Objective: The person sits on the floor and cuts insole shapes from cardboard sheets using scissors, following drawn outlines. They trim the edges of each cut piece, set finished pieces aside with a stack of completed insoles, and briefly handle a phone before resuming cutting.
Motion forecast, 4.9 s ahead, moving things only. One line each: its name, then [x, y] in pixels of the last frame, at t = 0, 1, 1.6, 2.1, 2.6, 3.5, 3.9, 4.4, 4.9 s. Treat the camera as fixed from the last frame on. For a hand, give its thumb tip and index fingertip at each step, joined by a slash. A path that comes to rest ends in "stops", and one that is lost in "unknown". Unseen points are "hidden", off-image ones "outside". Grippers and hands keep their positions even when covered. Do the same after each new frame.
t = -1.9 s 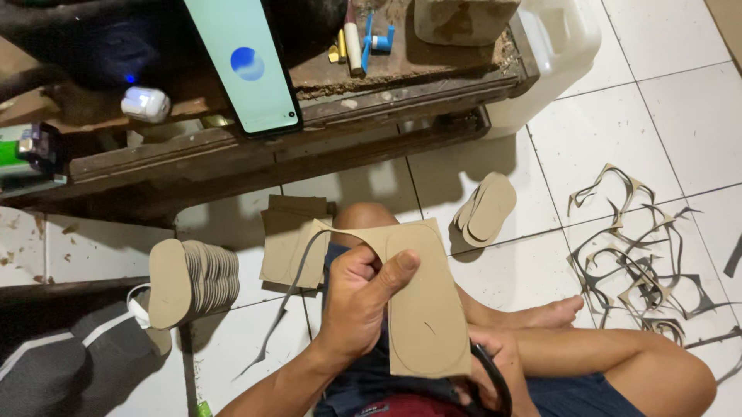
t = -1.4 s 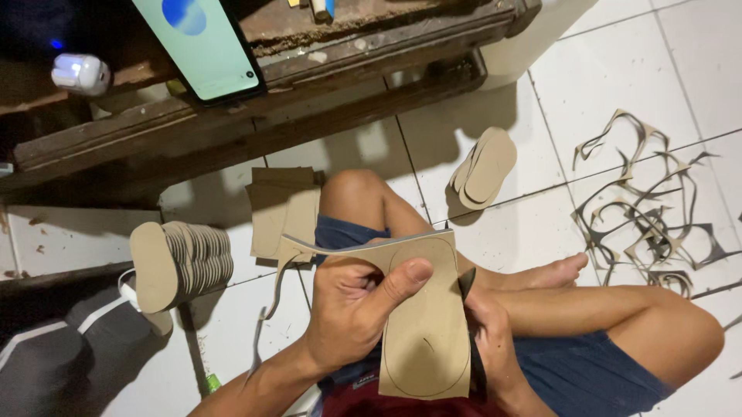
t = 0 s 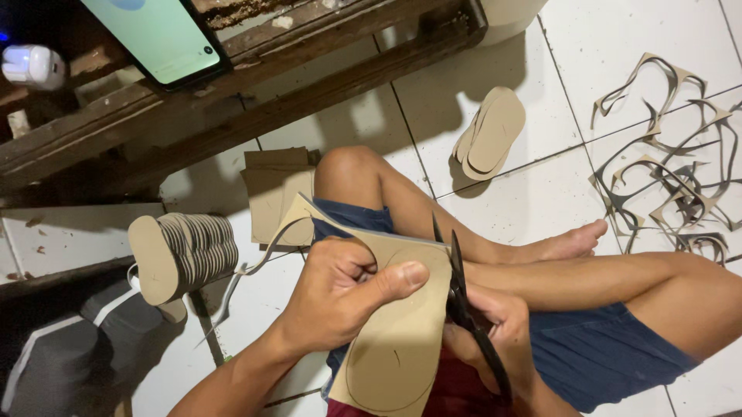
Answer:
black scissors: [460, 299] [469, 282] [463, 296] [460, 299] [460, 300] [452, 299] [459, 301] [471, 289] [470, 286]
cardboard insole piece: [398, 330] [367, 264] [356, 277] [352, 269] [351, 250] [360, 215] [383, 239] [405, 265] [408, 279]
thin cardboard offcut strip: [284, 226] [379, 96] [394, 116] [433, 120] [472, 131] [594, 96] [603, 129] [605, 135] [586, 160]
left hand: [417, 274]/[418, 295] [432, 262]/[429, 242] [409, 259]/[433, 274] [403, 265]/[417, 280] [398, 265]/[405, 275] [381, 237]/[387, 240] [392, 247]/[402, 257] [415, 264]/[427, 276] [393, 258]/[414, 260]
right hand: [438, 319]/[425, 294] [463, 327]/[443, 293] [462, 339]/[428, 291] [456, 341]/[428, 297] [459, 343]/[429, 296] [445, 354]/[438, 318] [446, 344]/[443, 318] [452, 323]/[457, 311] [455, 329]/[449, 301]

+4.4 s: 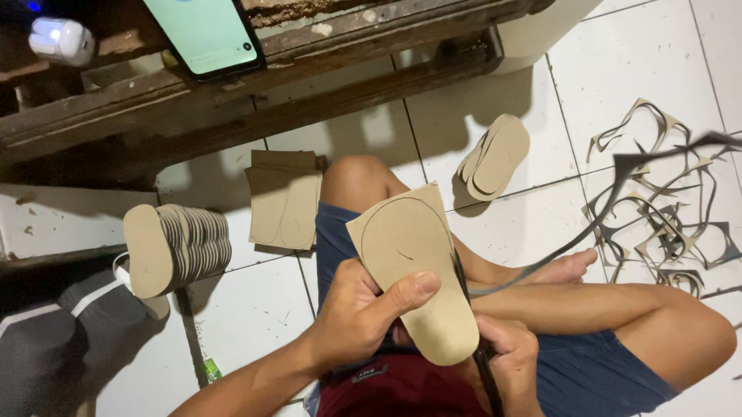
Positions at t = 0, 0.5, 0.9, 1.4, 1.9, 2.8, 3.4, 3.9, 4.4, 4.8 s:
black scissors: [468, 306] [468, 302] [467, 305] [455, 314] [452, 323] [443, 303] [452, 314] [446, 315] [441, 317] [438, 321]
cardboard insole piece: [417, 276] [420, 290] [422, 311] [403, 326] [392, 342] [350, 284] [352, 293] [344, 282] stops
thin cardboard offcut strip: [624, 168] [608, 189] [540, 271] [476, 245] [468, 234] [364, 201] [398, 218] [419, 217] [396, 210] [414, 208]
left hand: [429, 276]/[437, 289] [408, 268]/[426, 272] [409, 280]/[427, 286] [398, 288]/[419, 285] [398, 303]/[419, 298] [388, 268]/[411, 270] [393, 284]/[416, 284] [385, 289]/[400, 284] [378, 287]/[388, 288] [376, 300]/[389, 291]
right hand: [447, 338]/[453, 327] [450, 345]/[446, 316] [465, 333]/[453, 318] [434, 336]/[430, 322] [421, 340]/[426, 320] [434, 344]/[414, 301] [452, 368]/[431, 322] [449, 368]/[424, 327] [441, 367]/[421, 335] [431, 378]/[425, 340]

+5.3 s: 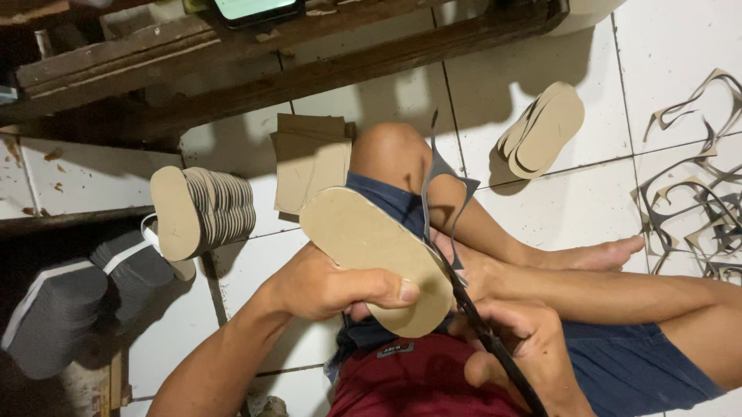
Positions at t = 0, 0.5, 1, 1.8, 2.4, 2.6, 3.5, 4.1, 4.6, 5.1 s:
black scissors: [466, 306] [465, 312] [473, 269] [494, 279] [521, 253] [623, 239] [576, 185] [556, 226] [578, 256] [608, 290]
cardboard insole piece: [377, 257] [367, 258] [415, 267] [455, 234] [471, 255] [579, 191] [554, 122] stops
thin cardboard offcut strip: [443, 185] [420, 158] [420, 158] [420, 158] [420, 158] [450, 197] hidden hidden hidden hidden
stack of cardboard sheets: [311, 160] [311, 160] [311, 160] [311, 160] [311, 160] [311, 160] [311, 160] [316, 169] [319, 179] [284, 213]
left hand: [404, 288]/[432, 266] [392, 284]/[395, 284] [406, 255]/[389, 199] [433, 234]/[451, 219] [443, 272]/[472, 250] [440, 235]/[451, 184] outside [314, 166]/[274, 149] [328, 186]/[308, 166] [304, 262]/[271, 236]
right hand: [457, 372]/[457, 327] [452, 366]/[471, 343] [431, 301]/[436, 288] [463, 288]/[462, 272] [504, 273]/[485, 268] [567, 232]/[566, 228] [530, 221]/[523, 228] [538, 228]/[538, 227] [555, 262]/[552, 261] [573, 282]/[561, 269]

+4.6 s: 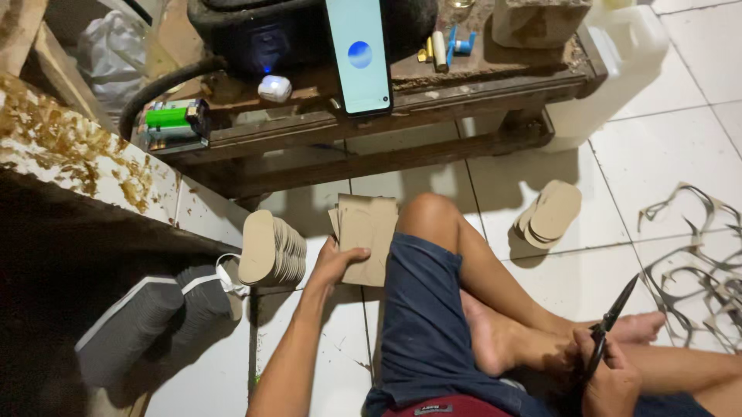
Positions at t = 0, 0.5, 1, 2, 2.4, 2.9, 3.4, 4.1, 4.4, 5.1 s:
black scissors: [603, 329] [640, 363] [607, 322] [506, 299] [504, 293] [581, 307] [546, 298] [542, 306] [536, 311] [532, 323]
stack of cardboard sheets: [365, 239] [358, 227] [297, 287] [392, 261] [389, 245] stops
cardboard sheet with two insole outlines: hidden hidden hidden [407, 259] [461, 257] [495, 192] [520, 181] [519, 186] [514, 194] [501, 222]
left hand: [372, 244]/[355, 231] [362, 278]/[341, 251] [248, 299]/[262, 266] [435, 295]/[395, 238] [489, 276]/[454, 218] [494, 217]/[507, 227] [517, 229]/[514, 247] [518, 232]/[505, 260] [513, 238]/[505, 264] [495, 244]/[500, 263]
right hand: [582, 335]/[579, 336] [604, 354]/[590, 344] [601, 323]/[589, 303] [492, 312]/[492, 320] [477, 310]/[477, 302] [584, 315]/[545, 315] [553, 319]/[515, 294] [539, 332]/[525, 313] [525, 340]/[520, 327] [509, 333]/[512, 322]

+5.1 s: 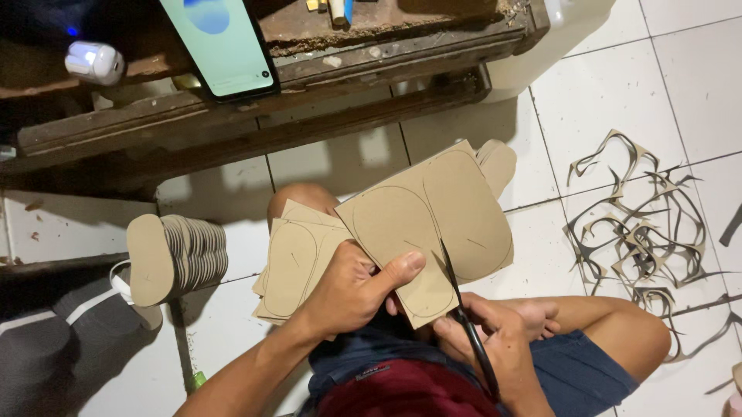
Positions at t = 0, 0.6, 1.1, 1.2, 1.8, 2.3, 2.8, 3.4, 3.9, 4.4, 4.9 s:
black scissors: [461, 310] [457, 309] [470, 307] [473, 311] [471, 314] [470, 318] [466, 317] [459, 321] [472, 305] [478, 310] [478, 315]
cardboard sheet with two insole outlines: [424, 229] [424, 244] [439, 259] [443, 261] [446, 292] [436, 309] [415, 330] [386, 332] [390, 286] [391, 287] [387, 277]
left hand: [417, 259]/[424, 274] [406, 258]/[413, 271] [420, 252]/[430, 262] [420, 252]/[432, 261] [430, 265]/[435, 282] [438, 279]/[445, 293] [435, 288]/[442, 299] [432, 287]/[432, 298] [431, 272]/[446, 253] [431, 286]/[449, 267] [425, 282]/[435, 278]
right hand: [440, 324]/[443, 308] [449, 339]/[443, 338] [449, 330]/[451, 302] [450, 332]/[451, 304] [457, 334]/[454, 320] [454, 343]/[451, 325] [455, 349]/[449, 332] [456, 361]/[452, 341] [458, 340]/[452, 302] [476, 353]/[453, 317] [486, 362]/[448, 318]

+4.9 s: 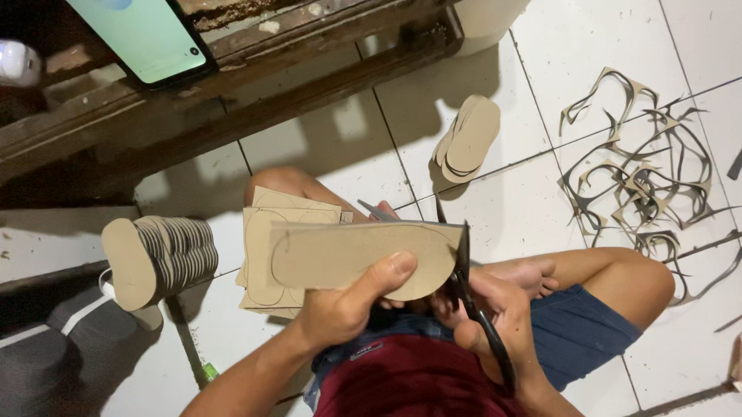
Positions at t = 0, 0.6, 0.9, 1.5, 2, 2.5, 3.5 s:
black scissors: [461, 285] [456, 293] [451, 286] [452, 300] [464, 311] [473, 302] [469, 317]
cardboard sheet with two insole outlines: [362, 257] [359, 240] [359, 213] [383, 240] [406, 262] [420, 276] [428, 322]
left hand: [399, 258]/[413, 252] [396, 264]/[404, 257] [378, 224]/[387, 229] [392, 250]/[401, 254] [408, 261]/[412, 275] [413, 254]/[426, 254] [418, 272]/[433, 277]
right hand: [467, 333]/[435, 290] [468, 349]/[432, 299] [453, 349]/[439, 315] [453, 355]/[434, 303] [442, 325]/[443, 311] [447, 327]/[450, 309] [438, 320]/[436, 297]

